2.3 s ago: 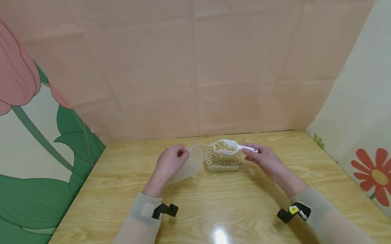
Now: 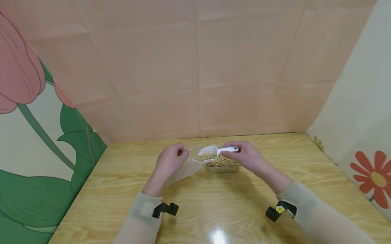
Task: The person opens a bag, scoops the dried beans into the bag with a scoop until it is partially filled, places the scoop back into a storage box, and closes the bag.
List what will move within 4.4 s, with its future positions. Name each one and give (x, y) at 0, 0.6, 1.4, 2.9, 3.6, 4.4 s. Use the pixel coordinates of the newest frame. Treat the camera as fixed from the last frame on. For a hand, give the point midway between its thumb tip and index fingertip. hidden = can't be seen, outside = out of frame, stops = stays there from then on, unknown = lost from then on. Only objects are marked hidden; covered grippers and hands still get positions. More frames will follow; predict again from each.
white plastic scoop: (212, 152) (212, 152) (218, 146) (239, 151) (234, 156) (228, 158)
right hand: (228, 153) (228, 151) (236, 146) (254, 149) (247, 152) (241, 157)

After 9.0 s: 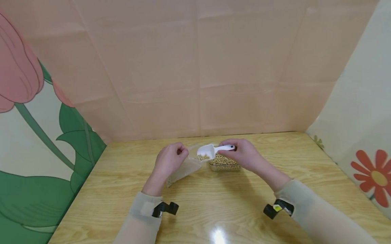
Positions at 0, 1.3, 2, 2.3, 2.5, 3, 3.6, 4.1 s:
white plastic scoop: (210, 151) (227, 144) (239, 147) (241, 148) (242, 149) (241, 150) (237, 152) (231, 154)
right hand: (225, 151) (244, 144) (256, 147) (256, 146) (255, 146) (253, 147) (250, 149) (244, 152)

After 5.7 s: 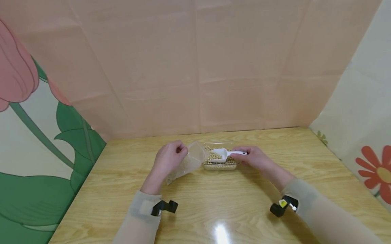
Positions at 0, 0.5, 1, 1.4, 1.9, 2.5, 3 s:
white plastic scoop: (224, 155) (222, 151) (226, 146) (222, 142) (211, 147) (210, 147) (208, 146)
right hand: (238, 154) (240, 153) (245, 149) (241, 145) (230, 147) (226, 145) (223, 145)

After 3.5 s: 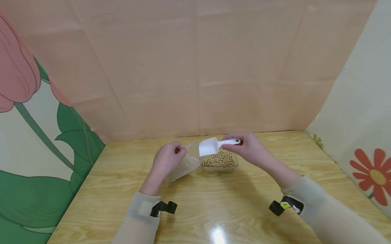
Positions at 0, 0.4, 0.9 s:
white plastic scoop: (213, 146) (226, 141) (234, 143)
right hand: (230, 145) (243, 141) (249, 142)

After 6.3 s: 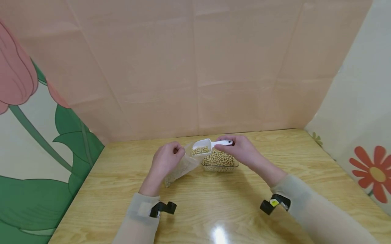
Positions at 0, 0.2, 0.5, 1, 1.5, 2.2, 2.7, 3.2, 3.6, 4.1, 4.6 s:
white plastic scoop: (206, 147) (205, 147) (206, 146) (214, 143) (227, 144) (231, 158) (237, 154) (230, 158) (225, 159) (225, 158) (226, 153)
right hand: (222, 146) (222, 146) (222, 146) (231, 143) (243, 144) (245, 156) (251, 152) (243, 157) (238, 158) (239, 157) (242, 155)

